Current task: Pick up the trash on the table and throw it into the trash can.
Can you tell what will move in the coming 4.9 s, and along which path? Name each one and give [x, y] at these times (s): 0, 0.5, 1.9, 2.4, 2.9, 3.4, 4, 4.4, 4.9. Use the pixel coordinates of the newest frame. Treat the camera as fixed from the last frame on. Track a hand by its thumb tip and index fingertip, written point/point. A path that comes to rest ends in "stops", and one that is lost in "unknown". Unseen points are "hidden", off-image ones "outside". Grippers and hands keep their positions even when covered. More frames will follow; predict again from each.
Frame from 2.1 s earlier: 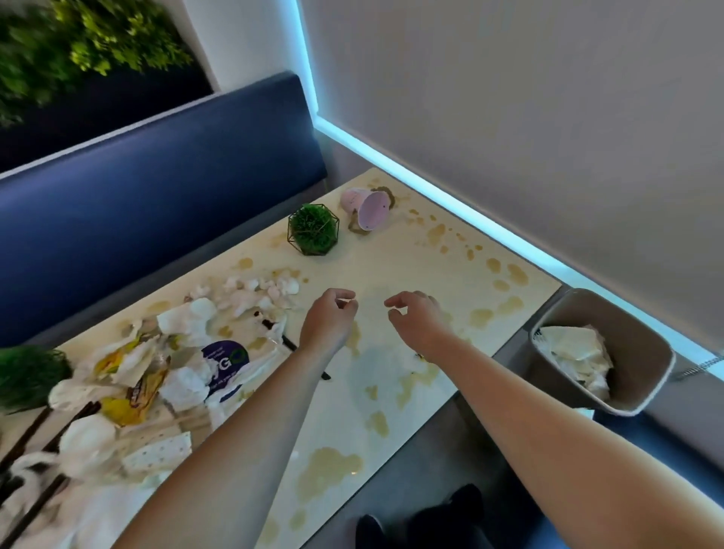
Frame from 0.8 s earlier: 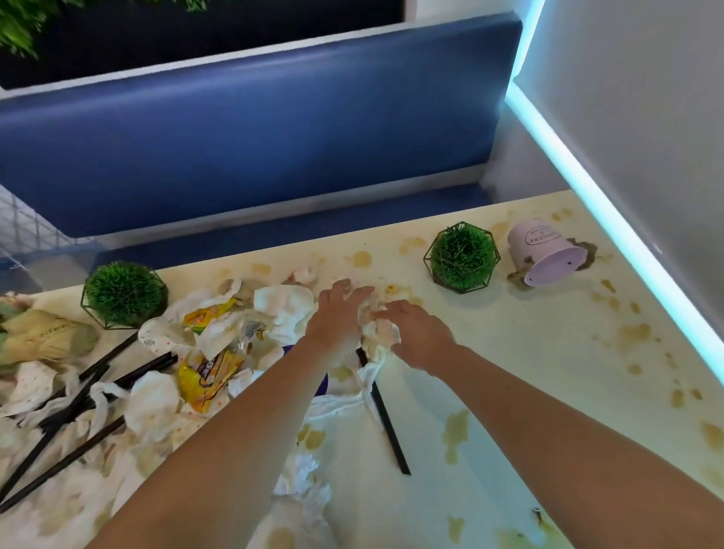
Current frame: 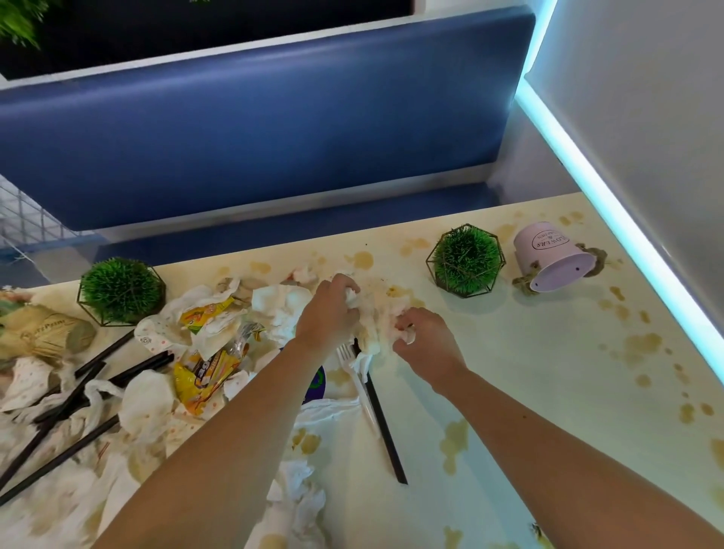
crumpled white tissue scraps: [352, 298] [363, 305] [355, 320] [340, 313] [349, 311] [339, 288] [377, 365] [455, 420] outside
stained crumpled tissue: [403, 328] [398, 321] [386, 327] [386, 331] [406, 315] [399, 326] [427, 373] [525, 451] outside
left hand: [352, 307]/[356, 289] [374, 314]/[370, 298] [352, 300]/[352, 310] [349, 312]/[348, 303] [356, 318]/[347, 309] [348, 290]/[340, 286] [393, 383]/[397, 345] [488, 429]/[484, 423] outside
right hand: [401, 339]/[397, 328] [394, 324]/[393, 319] [395, 305]/[399, 331] [383, 321]/[387, 317] [407, 315]/[418, 321] [372, 337]/[392, 322] [419, 381]/[421, 375] [506, 448]/[512, 457] outside

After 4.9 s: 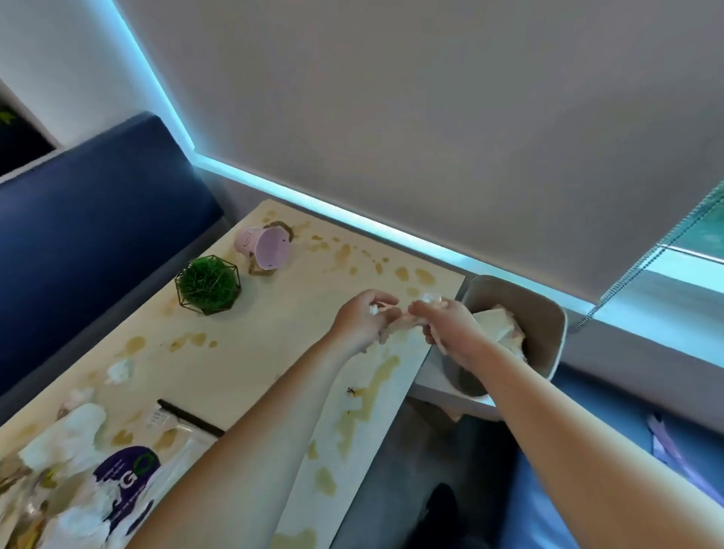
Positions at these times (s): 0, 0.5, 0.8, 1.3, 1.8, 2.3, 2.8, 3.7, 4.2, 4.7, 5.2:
black straw: [192, 419] [192, 419] [192, 419] [192, 419] [192, 419] [192, 419] [192, 419] [213, 378] [231, 368] [258, 370] [320, 364]
white plastic fork: [181, 429] [181, 429] [181, 429] [181, 429] [181, 429] [181, 429] [181, 429] [181, 429] [192, 424] [191, 417] [296, 364]
crumpled white tissue scraps: [378, 310] [478, 303] [496, 315] [497, 321] hidden hidden hidden hidden hidden hidden hidden
stained crumpled tissue: [427, 308] [533, 301] [546, 308] [514, 337] hidden hidden hidden hidden hidden hidden hidden
left hand: [401, 301]/[398, 301] [486, 315]/[475, 295] [505, 325]/[487, 301] [489, 306]/[487, 303] [405, 306]/[404, 300] [239, 367]/[239, 359] [135, 441]/[140, 432] [191, 426]/[187, 443] [186, 425]/[191, 442] [197, 419]/[205, 436] [295, 371]/[294, 362]
right hand: [408, 306]/[412, 316] [522, 291]/[528, 297] [542, 311]/[538, 317] [525, 328]/[522, 320] [430, 313]/[419, 299] [273, 364]/[265, 352] [217, 418]/[205, 411] [235, 415]/[236, 397] [240, 387]/[241, 381] [264, 392]/[267, 386] [324, 387]/[324, 370]

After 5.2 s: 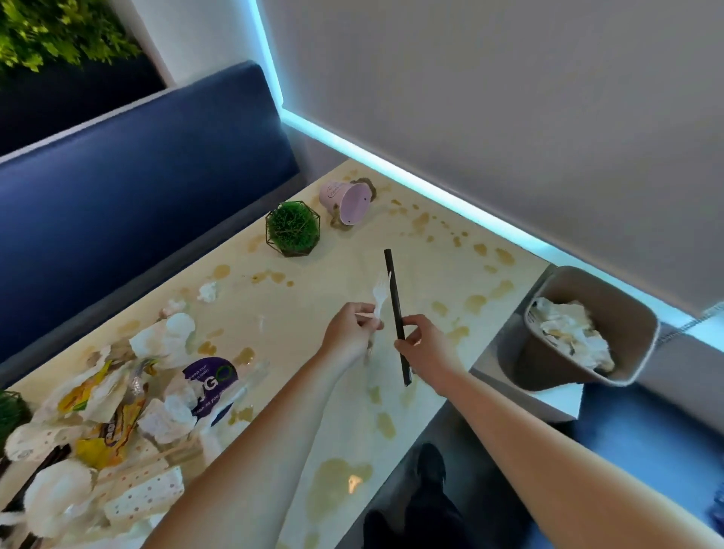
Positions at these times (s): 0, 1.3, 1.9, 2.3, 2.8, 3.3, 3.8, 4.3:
black straw: [397, 317] [601, 294] [601, 293] [608, 293] stops
white plastic fork: [377, 311] [574, 293] [579, 283] [598, 287] hidden hidden hidden hidden
left hand: [373, 318]/[373, 310] [571, 298]/[566, 285] [578, 289]/[574, 277] [592, 298]/[589, 286] [562, 299]/[566, 294] [451, 312]/[445, 298] [287, 382]/[281, 363] [213, 461]/[218, 430]
right hand: [399, 339]/[400, 323] [635, 292]/[625, 287] [618, 297]/[642, 277] [591, 310]/[586, 309] [587, 321]/[579, 309] [477, 307]/[465, 292] [318, 382]/[305, 370] [281, 475]/[253, 452]

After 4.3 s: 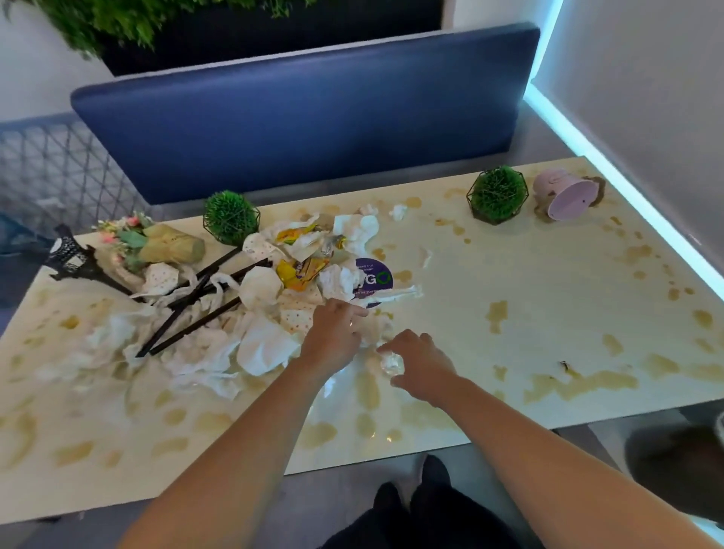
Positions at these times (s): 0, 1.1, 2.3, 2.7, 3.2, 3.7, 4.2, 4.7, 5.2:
crumpled white tissue: [356, 334] [364, 313] [370, 269] [464, 280] [631, 323] outside outside outside hidden
crumpled white tissue: [391, 363] [397, 290] [434, 261] [526, 292] [689, 359] outside outside outside hidden
left hand: [355, 331]/[366, 313] [366, 315]/[357, 303] [373, 266]/[370, 261] [464, 279]/[475, 277] [660, 334]/[639, 331] outside outside outside [675, 342]/[674, 326]
right hand: [392, 374]/[378, 346] [395, 288]/[394, 285] [428, 261]/[434, 263] [510, 298]/[522, 287] [662, 353]/[663, 343] outside outside outside [714, 361]/[714, 345]

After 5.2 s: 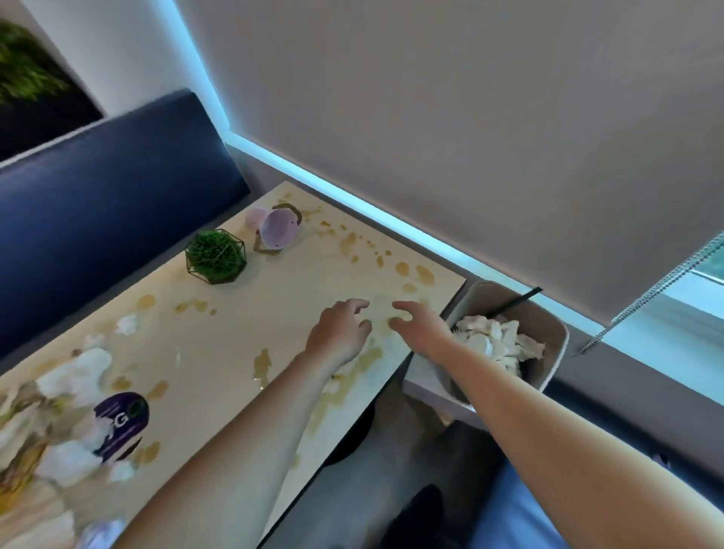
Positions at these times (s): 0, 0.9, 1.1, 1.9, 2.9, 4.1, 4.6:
yellow snack wrapper: [17, 473] [17, 473] [17, 473] [16, 477] outside [37, 426] [167, 379]
crumpled white napkin: [70, 461] hidden hidden [84, 463] [90, 427] [120, 380] [218, 374]
left hand: [366, 316]/[366, 300] [53, 450]/[68, 428] [15, 469]/[39, 446] [11, 510]/outside outside [8, 440]/outside [135, 377]/[126, 379]
right hand: [392, 314]/[394, 297] [114, 434]/[109, 424] [98, 437]/[90, 434] [48, 473]/[52, 443] [68, 400]/[72, 397] [89, 390]/[89, 388] [201, 363]/[196, 376]

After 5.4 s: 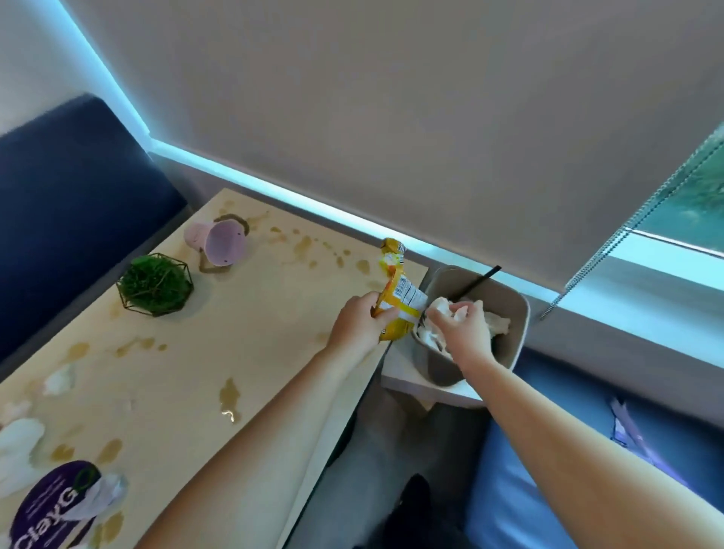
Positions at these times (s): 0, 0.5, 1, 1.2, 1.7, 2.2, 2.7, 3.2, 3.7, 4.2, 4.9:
yellow snack wrapper: [398, 297] [442, 309] [463, 329] [454, 320] [448, 314] [463, 314] [463, 314] [463, 314] hidden hidden hidden
crumpled white napkin: [441, 312] [486, 316] [503, 310] hidden hidden hidden hidden hidden hidden hidden hidden
small bluish-white paper scrap: [96, 498] [96, 498] [96, 498] [96, 498] [96, 498] [96, 498] [96, 498] [96, 498] [101, 495] [118, 491] [122, 408]
left hand: [396, 304]/[392, 305] [444, 305]/[434, 294] [463, 317]/[457, 298] [447, 295]/[444, 291] [409, 292]/[409, 291] [302, 340]/[304, 333] [145, 480]/[148, 458] outside/[60, 537] [77, 547]/[78, 524] [18, 506]/[13, 531] [21, 471]/outside
right hand: [433, 304]/[449, 307] [491, 303]/[489, 311] [507, 312]/[506, 306] [493, 312]/[486, 305] [461, 319]/[463, 302] [329, 347]/[329, 324] [184, 466]/[178, 446] [126, 504]/[113, 497] [105, 485]/[95, 476] [126, 477]/[112, 474] [120, 386]/[123, 392]

